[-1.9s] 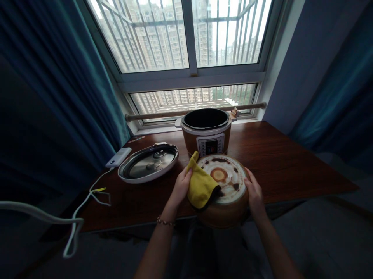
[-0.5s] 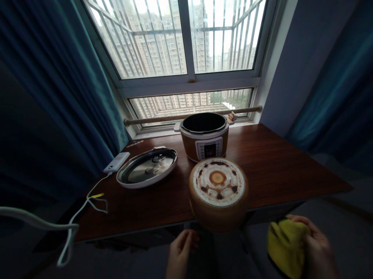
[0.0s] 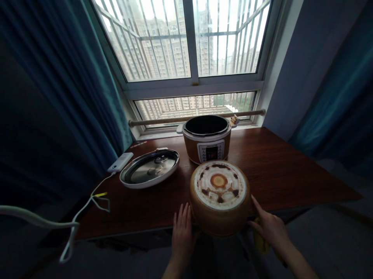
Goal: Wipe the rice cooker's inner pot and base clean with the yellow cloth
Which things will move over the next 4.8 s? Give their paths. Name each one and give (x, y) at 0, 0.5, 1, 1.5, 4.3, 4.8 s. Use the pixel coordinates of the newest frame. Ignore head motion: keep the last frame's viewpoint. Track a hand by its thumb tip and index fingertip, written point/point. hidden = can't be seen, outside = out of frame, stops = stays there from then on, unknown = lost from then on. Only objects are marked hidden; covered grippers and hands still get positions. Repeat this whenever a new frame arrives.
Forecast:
yellow cloth: (261, 240) (271, 210) (282, 176) (293, 143) (246, 134) (254, 142)
golden inner pot with dark interior: (220, 197) (222, 204) (226, 199) (285, 165) (290, 160) (290, 160)
brown and white rice cooker base: (207, 139) (207, 139) (207, 139) (207, 139) (208, 146) (209, 151)
left hand: (193, 225)/(191, 209) (195, 225)/(192, 209) (195, 215)/(200, 206) (283, 200)/(288, 213) (175, 130)/(177, 132) unknown
right hand: (254, 218)/(253, 197) (253, 227)/(248, 215) (267, 214)/(266, 199) (282, 128)/(291, 128) (241, 124)/(241, 129) unknown

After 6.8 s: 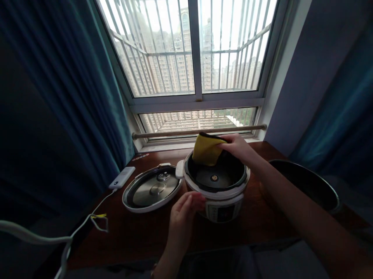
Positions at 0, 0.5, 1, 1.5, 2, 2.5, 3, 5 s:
yellow cloth: (207, 150) (223, 196) (237, 185) (232, 160) (211, 151) (212, 148) (229, 152) (222, 157)
left hand: (193, 196)/(200, 195) (203, 194)/(209, 183) (206, 193)/(211, 186) (207, 195)/(210, 185) (209, 197)/(210, 185) (207, 196)/(210, 185) stops
right hand: (217, 147)/(212, 144) (222, 190)/(225, 191) (228, 185)/(233, 189) (233, 161)/(236, 166) (217, 151)/(214, 153) (220, 149)/(214, 147) (234, 158)/(237, 160) (219, 160)/(217, 160)

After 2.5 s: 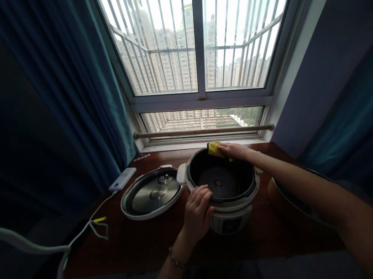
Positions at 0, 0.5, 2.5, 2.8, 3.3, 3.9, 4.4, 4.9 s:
yellow cloth: (216, 150) (235, 156) (227, 160) (211, 153) (220, 169) (238, 200) (211, 209) (211, 201)
brown and white rice cooker base: (222, 189) (222, 190) (220, 190) (220, 189) (220, 190) (220, 194) (226, 197) (223, 192)
left hand: (212, 207)/(215, 195) (211, 205)/(215, 196) (210, 205)/(214, 196) (210, 206)/(214, 196) (210, 205)/(215, 197) (211, 205)/(216, 196) (208, 212)/(208, 195) (224, 206)/(223, 195)
right hand: (225, 152)/(218, 149) (241, 163)/(244, 164) (224, 165)/(222, 164) (216, 159)/(210, 163) unknown

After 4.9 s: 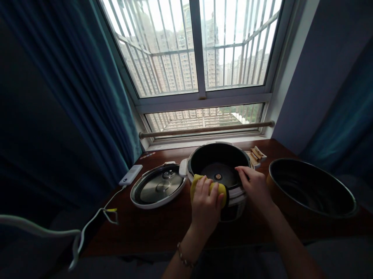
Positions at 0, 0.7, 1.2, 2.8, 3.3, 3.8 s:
yellow cloth: (209, 189) (195, 174) (208, 154) (203, 186) (201, 169) (200, 157)
left hand: (220, 193)/(219, 184) (197, 177)/(201, 178) (207, 154)/(207, 158) (217, 185)/(215, 191) unknown
right hand: (238, 170)/(234, 171) (238, 175)/(242, 185) stops

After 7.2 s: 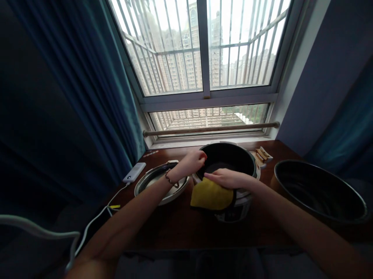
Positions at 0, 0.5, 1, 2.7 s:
yellow cloth: (212, 196) (231, 194) (224, 160) (229, 183)
left hand: (205, 158)/(207, 161) (204, 153)/(204, 148) stops
right hand: (204, 174)/(215, 186) (220, 186)/(226, 192) (224, 163)/(221, 162) (219, 183)/(218, 189)

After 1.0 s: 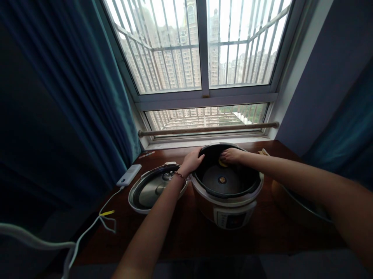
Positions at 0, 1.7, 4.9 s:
yellow cloth: (224, 162) (231, 188) (241, 184)
right hand: (224, 166)/(221, 164) (221, 188)/(219, 195) (241, 180)/(241, 180)

